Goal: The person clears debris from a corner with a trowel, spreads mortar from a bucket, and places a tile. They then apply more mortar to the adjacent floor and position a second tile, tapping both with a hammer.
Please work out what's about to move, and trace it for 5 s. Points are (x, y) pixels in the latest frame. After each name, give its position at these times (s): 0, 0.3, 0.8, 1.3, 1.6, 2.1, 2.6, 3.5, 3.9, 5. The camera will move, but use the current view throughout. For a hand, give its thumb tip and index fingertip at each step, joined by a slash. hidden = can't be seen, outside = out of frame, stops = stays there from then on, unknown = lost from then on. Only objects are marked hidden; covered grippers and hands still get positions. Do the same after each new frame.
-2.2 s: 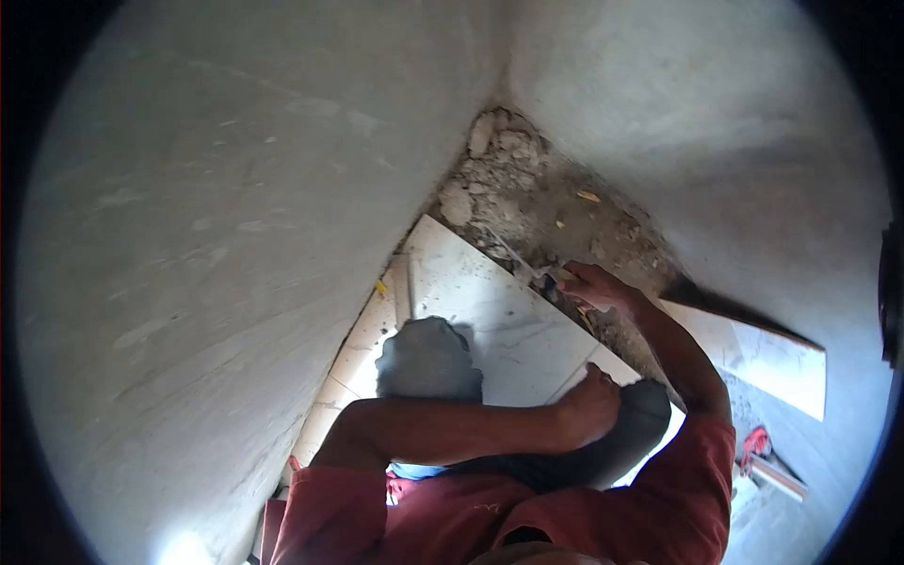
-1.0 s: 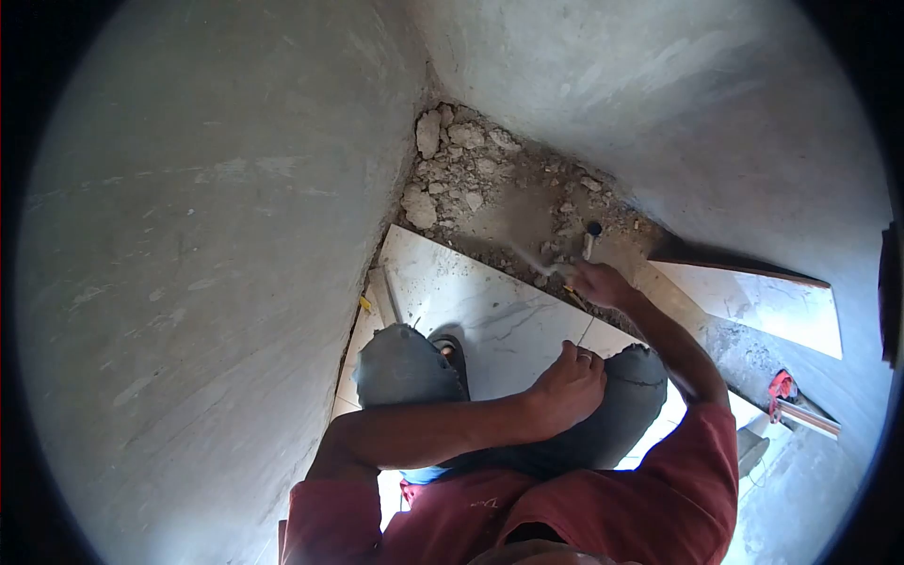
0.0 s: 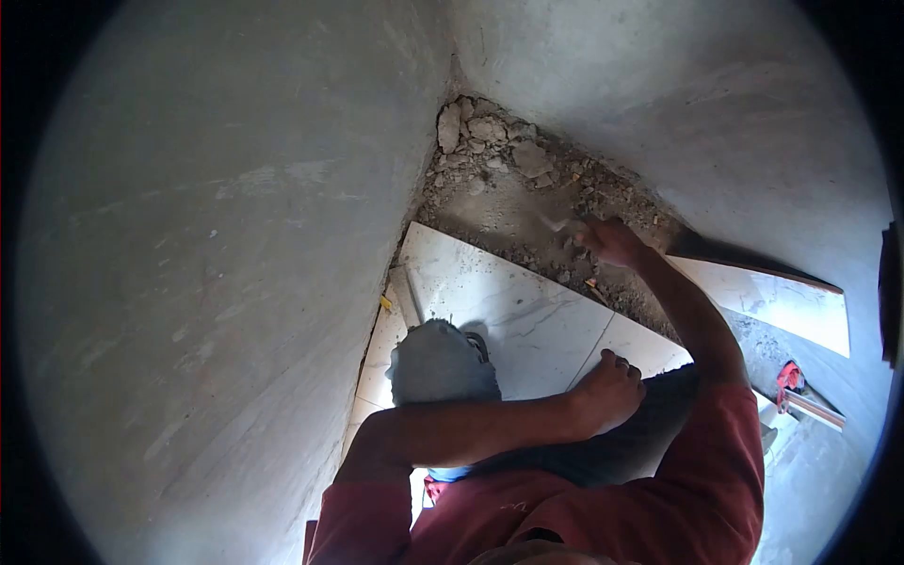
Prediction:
metal trowel with wooden handle: (551, 223) (507, 211) (485, 214) (483, 212) (460, 241) (518, 194) (464, 193) (446, 167) (455, 177) (505, 191)
pile of concrete rubble: (494, 148) (503, 144) (503, 144) (503, 144) (503, 144) (503, 144) (503, 144) (503, 144) (503, 144) (563, 194)
left hand: (622, 395)/(629, 378) (610, 409)/(607, 398) (576, 457)/(593, 429) (573, 457)/(585, 432) (582, 449)/(591, 421) (587, 445)/(593, 422) (583, 454)/(602, 427) (583, 450)/(600, 433) (579, 460)/(595, 435) unknown
right hand: (580, 236)/(578, 220) (534, 235)/(544, 226) (502, 237)/(518, 232) (513, 230)/(525, 222) (507, 247)/(516, 235) (538, 202)/(550, 192) (473, 220)/(489, 222) (451, 192)/(452, 203) (459, 204)/(462, 207) (500, 199)/(504, 209)

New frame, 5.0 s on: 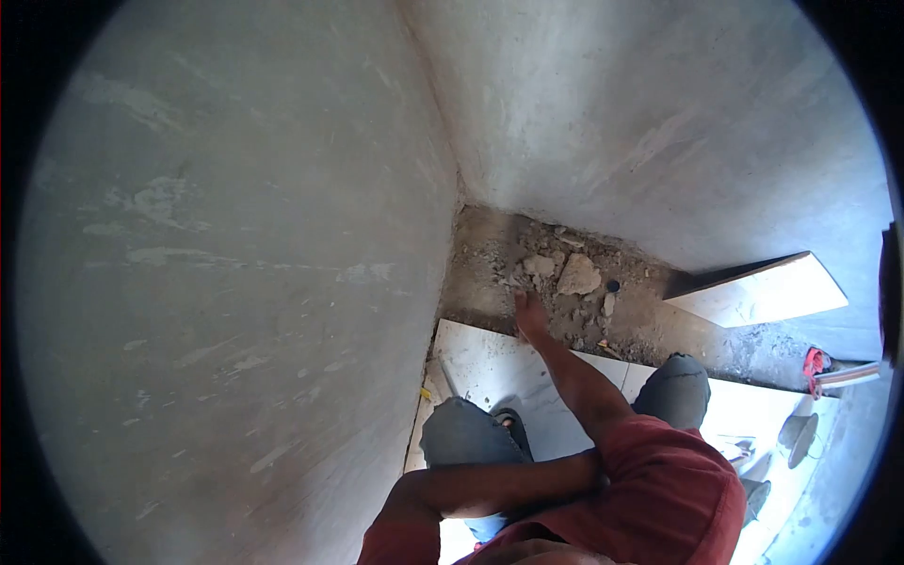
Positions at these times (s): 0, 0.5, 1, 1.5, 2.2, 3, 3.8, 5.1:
metal trowel with wooden handle: (514, 280) (496, 281) (589, 310) (536, 273) (553, 289) (592, 331) (631, 319) (660, 339)
pile of concrete rubble: (559, 270) (561, 272) (615, 289) (632, 296) (632, 296) (644, 306) (664, 307) (710, 327)
right hand: (512, 287)/(516, 296) (496, 302)/(500, 310) (585, 326)/(587, 333) (547, 292)/(555, 295) (571, 310)/(578, 315) (610, 340)/(614, 330) (640, 348)/(643, 343) (684, 377)/(686, 369)

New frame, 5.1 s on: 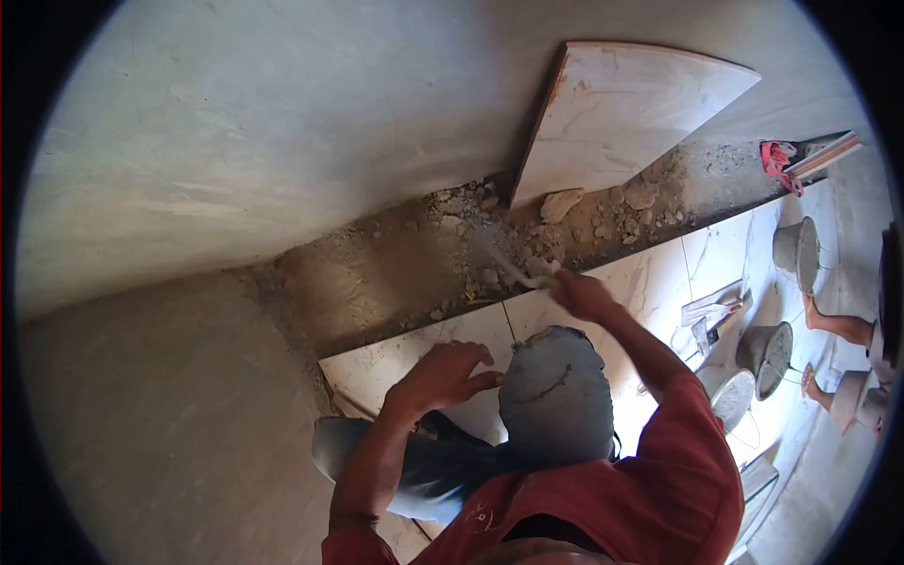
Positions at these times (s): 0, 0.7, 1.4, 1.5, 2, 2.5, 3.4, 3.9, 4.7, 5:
metal trowel with wooden handle: (508, 266) (573, 246) (382, 333) (417, 323) (554, 262) (495, 261) (534, 265) (493, 265) (494, 277) (489, 271)
left hand: (500, 377)/(486, 362) (479, 386)/(471, 382) (451, 412)/(450, 399) (461, 412)/(458, 395) (473, 402)/(476, 388) (471, 404)/(472, 393) (475, 399)/(482, 381) (490, 386)/(492, 370) (516, 354)/(517, 334) (519, 355)/(516, 334)
right hand: (565, 292)/(569, 277) (596, 258)/(599, 241) (410, 321)/(409, 310) (452, 310)/(450, 298) (588, 286)/(591, 271) (523, 277)/(529, 263) (577, 264)/(579, 248) (542, 294)/(541, 272) (540, 310)/(532, 291) (535, 307)/(528, 286)

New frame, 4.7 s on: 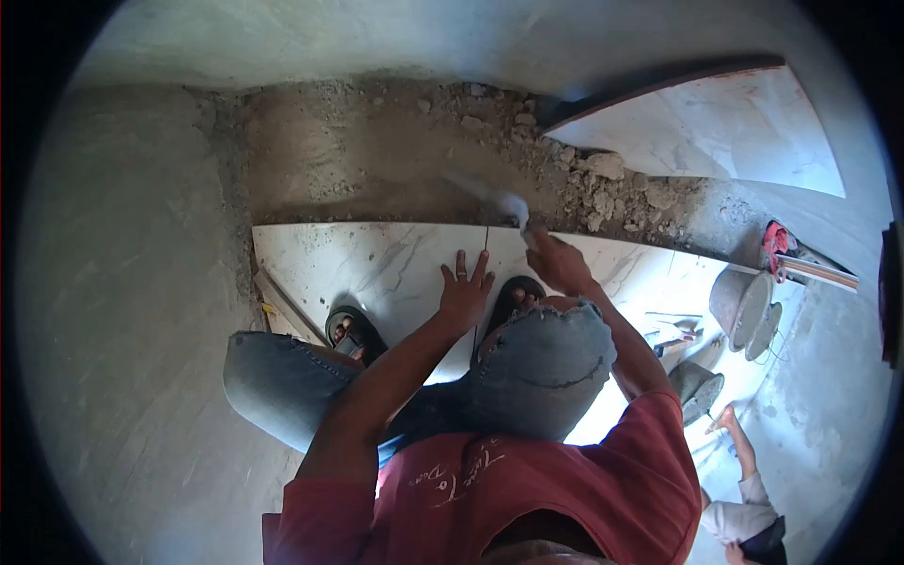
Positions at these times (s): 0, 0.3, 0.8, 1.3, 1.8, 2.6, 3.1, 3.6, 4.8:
metal trowel with wooden handle: (497, 199) (498, 190) (484, 212) (495, 196) (485, 195) (465, 214) (537, 191) (524, 220) (470, 216)
right hand: (533, 255)/(532, 231) (531, 250)/(533, 225) (524, 250)/(524, 224) (526, 252)/(529, 228) (523, 255)/(522, 230) (509, 257)/(503, 232) (565, 249)/(570, 228) (559, 256)/(561, 237) (520, 248)/(521, 228)

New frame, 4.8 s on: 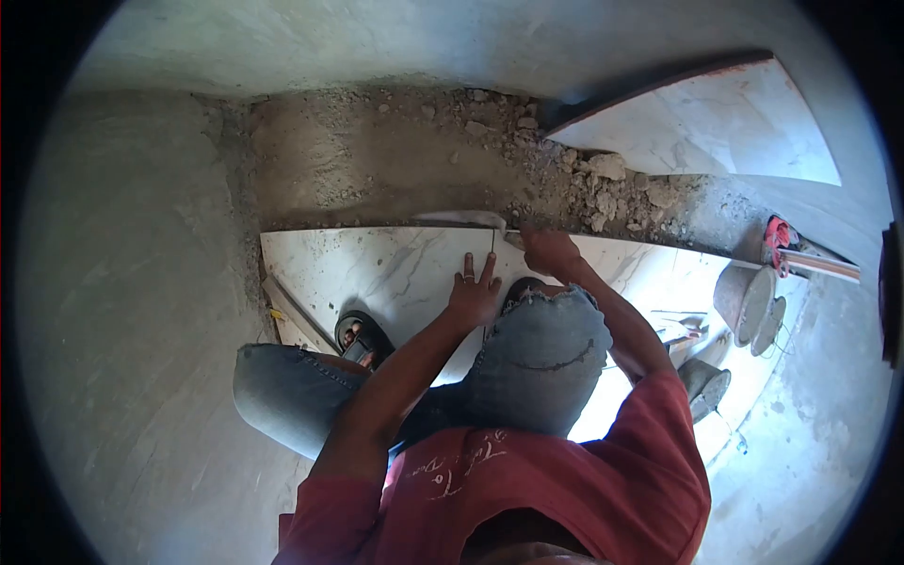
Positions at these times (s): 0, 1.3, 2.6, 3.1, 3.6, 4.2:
metal trowel with wooden handle: (476, 219) (492, 223) (591, 221) (587, 211) (578, 229) (576, 223)
left hand: (492, 297)/(495, 275) (491, 291)/(491, 274) (495, 291)/(504, 274) (483, 289)/(506, 277) (481, 286)/(496, 271) (476, 285)/(489, 273)
right hand: (526, 249)/(526, 229) (537, 246)/(541, 229) (619, 267)/(622, 248) (611, 262)/(613, 241) (605, 259)/(604, 241) (599, 262)/(599, 242)

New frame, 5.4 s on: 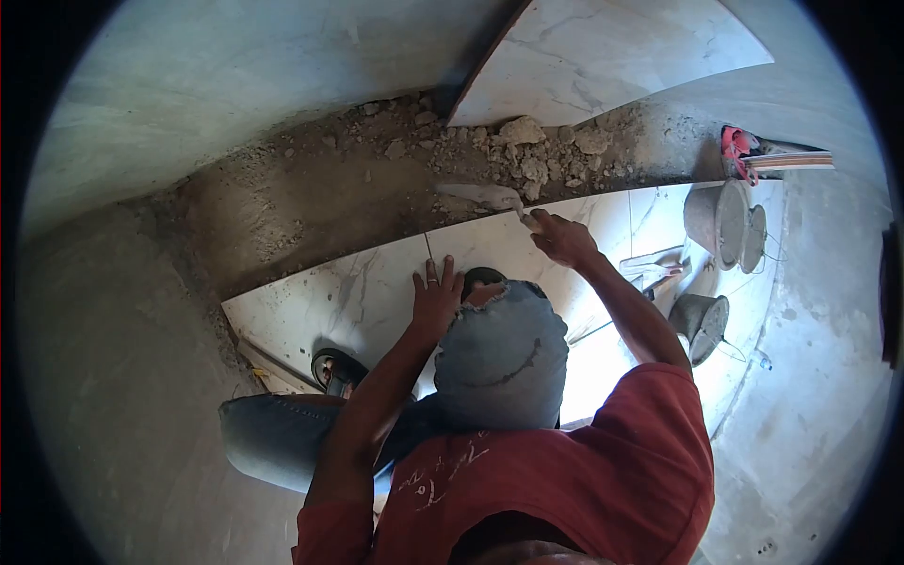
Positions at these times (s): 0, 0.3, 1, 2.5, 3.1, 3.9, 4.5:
metal trowel with wooden handle: (492, 196) (489, 196) (483, 191) (493, 183) (497, 187) (498, 168) (502, 183)

